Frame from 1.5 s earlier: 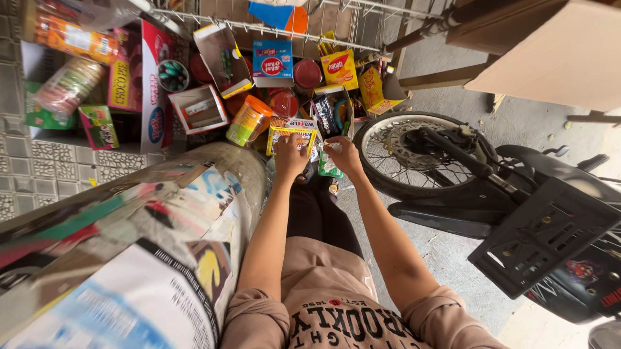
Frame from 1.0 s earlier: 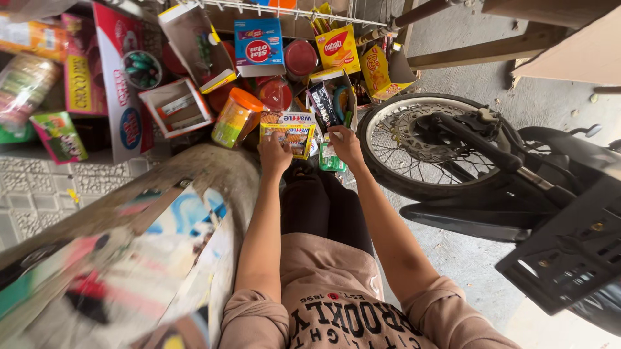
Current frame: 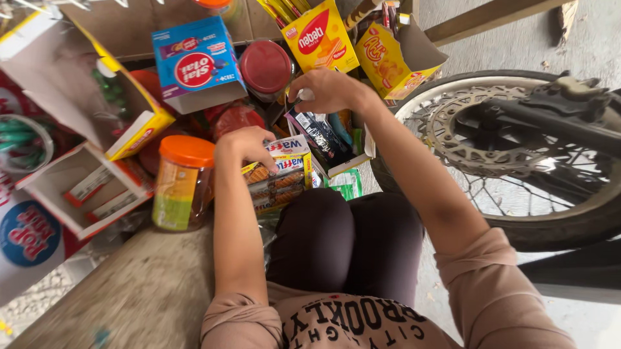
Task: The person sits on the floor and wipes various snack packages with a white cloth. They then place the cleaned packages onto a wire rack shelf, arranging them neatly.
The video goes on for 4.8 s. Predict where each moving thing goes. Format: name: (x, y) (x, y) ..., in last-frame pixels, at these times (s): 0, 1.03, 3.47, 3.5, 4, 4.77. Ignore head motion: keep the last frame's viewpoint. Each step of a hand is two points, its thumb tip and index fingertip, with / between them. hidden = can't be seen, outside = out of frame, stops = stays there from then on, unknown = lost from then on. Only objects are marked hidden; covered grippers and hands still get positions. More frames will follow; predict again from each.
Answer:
yellow waffle box: (278, 173) (296, 107) (322, 88) stops
single waffle packet: (317, 177) (317, 177) (349, 162) (351, 163) (396, 189) (411, 199)
left hand: (270, 172)/(274, 146) (283, 67)/(295, 53) (429, 137)/(423, 130) (429, 137)/(423, 130) (367, 201)/(371, 196) (356, 196)/(357, 185)
right hand: (299, 110)/(294, 101) (367, 115)/(369, 92) (352, 179)/(350, 166) (355, 179)/(355, 167) (405, 191)/(406, 183) (374, 201)/(374, 192)

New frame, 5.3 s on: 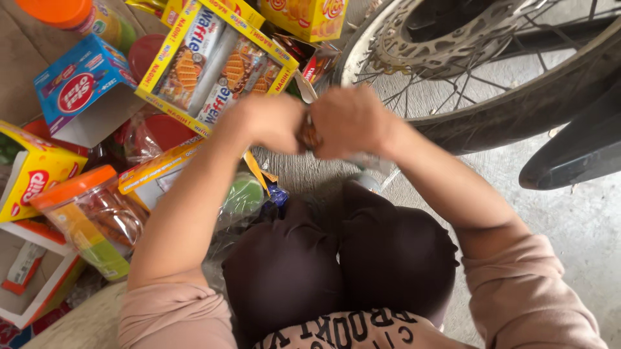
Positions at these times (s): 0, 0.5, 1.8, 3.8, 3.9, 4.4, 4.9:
yellow waffle box: (215, 68) (215, 68) (215, 68) (215, 68) (215, 68) (229, 72) (232, 74)
small white cloth: hidden hidden hidden outside outside outside (297, 32)
single waffle packet: (310, 131) (70, 68) hidden outside outside hidden hidden
bunch of white waffle packets: (192, 56) (192, 56) (192, 56) (192, 56) (192, 56) (205, 38) (140, 25)
left hand: (291, 149)/(287, 136) (80, 77)/(58, 54) outside (256, 97)/(188, 11) (255, 96)/(186, 8) (238, 85)/outside (186, 52)/outside
right hand: (325, 145)/(338, 131) (70, 80)/(85, 83) outside outside outside (257, 53)/outside (265, 22)/outside

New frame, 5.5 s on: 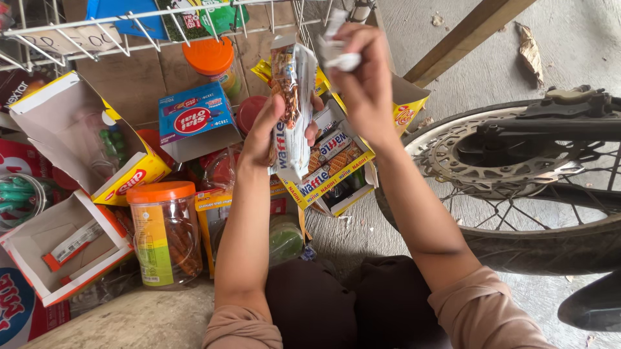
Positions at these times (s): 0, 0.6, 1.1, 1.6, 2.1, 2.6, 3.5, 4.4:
small white cloth: (339, 48) (248, 147) (307, 41) (245, 122) (255, 99) (302, 110) (304, 114) (264, 154)
bunch of white waffle packets: (292, 109) (208, 96) (281, 118) (202, 94) (206, 92) (207, 86) (212, 100) (186, 98)
left hand: (272, 99)/(311, 96) (174, 85)/(232, 78) (265, 99)/(304, 99) (171, 81)/(218, 68) (206, 84)/(222, 65) (215, 92)/(212, 69) (225, 87)/(210, 62) (179, 73)/(182, 64)
right hand: (331, 75)/(342, 49) (285, 166)/(257, 170) (323, 87)/(298, 56) (263, 161)/(241, 123) (277, 139)/(253, 114) (304, 99)/(297, 79) (304, 118)/(292, 98) (309, 141)/(276, 143)

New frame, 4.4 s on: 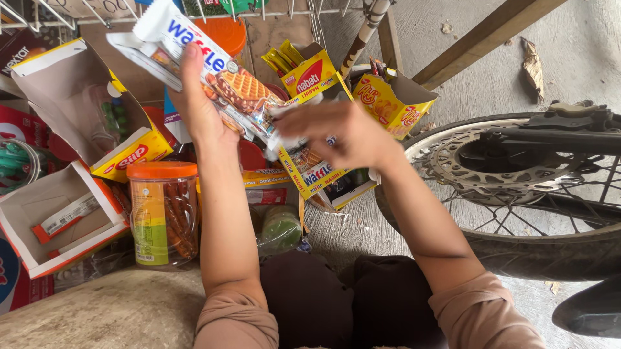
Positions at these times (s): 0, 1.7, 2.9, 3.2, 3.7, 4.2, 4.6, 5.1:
small white cloth: (276, 142) (339, 102) (336, 20) (336, 4) hidden hidden hidden hidden
bunch of white waffle packets: (204, 78) (317, 109) outside outside outside stops
left hand: (196, 51)/(196, 44) (325, 163)/(324, 126) unknown
right hand: (321, 133)/(289, 132) (338, 109)/(312, 91) outside outside outside (349, 112)/(329, 101) (350, 136)/(328, 120) (350, 136)/(361, 91)

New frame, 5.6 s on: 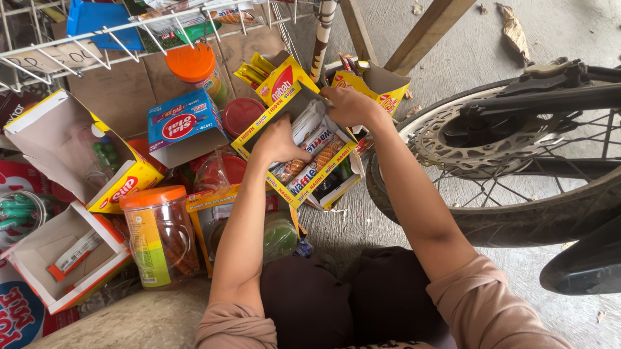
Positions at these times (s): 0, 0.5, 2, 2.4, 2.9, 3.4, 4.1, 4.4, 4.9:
yellow waffle box: (296, 143) (301, 146) (289, 131) stops
small white cloth: hidden hidden outside hidden hidden hidden hidden hidden (328, 116)
bunch of white waffle packets: (306, 141) (299, 109) outside outside outside outside outside outside outside
left hand: (308, 159)/(289, 123) (303, 138)/(284, 93) outside outside outside outside outside (263, 17)/(266, 6) (304, 158)/(309, 148)
right hand: (335, 111)/(323, 92) (334, 104)/(331, 95) outside outside outside outside outside (277, 2)/outside (316, 124)/(313, 118)

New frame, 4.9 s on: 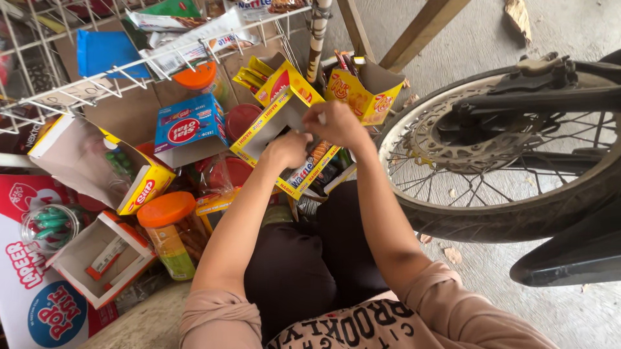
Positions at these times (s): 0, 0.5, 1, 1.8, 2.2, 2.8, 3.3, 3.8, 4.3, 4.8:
small white cloth: (321, 118) hidden hidden (339, 108) (339, 93) (266, 145) (278, 123) (283, 107) (275, 159) (288, 125)
bunch of white waffle packets: (309, 165) (311, 167) (310, 155) (274, 110) (292, 123) (248, 111) (276, 123) (279, 126) (214, 111) (235, 106)
left hand: (301, 155)/(306, 144) (321, 162)/(302, 142) (323, 157)/(304, 138) (277, 96)/(275, 87) (294, 92)/(293, 85) (215, 76)/(239, 77) (255, 80)/(267, 73) (261, 82)/(270, 76) (172, 82)/(181, 76) (212, 87)/(198, 78)
right hand: (309, 127)/(306, 120) (327, 137)/(335, 113) (325, 104)/(330, 106) (324, 108)/(333, 102) (334, 97)/(352, 80) (297, 157)/(270, 152) (299, 131)/(278, 124) (307, 126)/(280, 112) (304, 155)/(283, 154) (275, 132)/(270, 113)

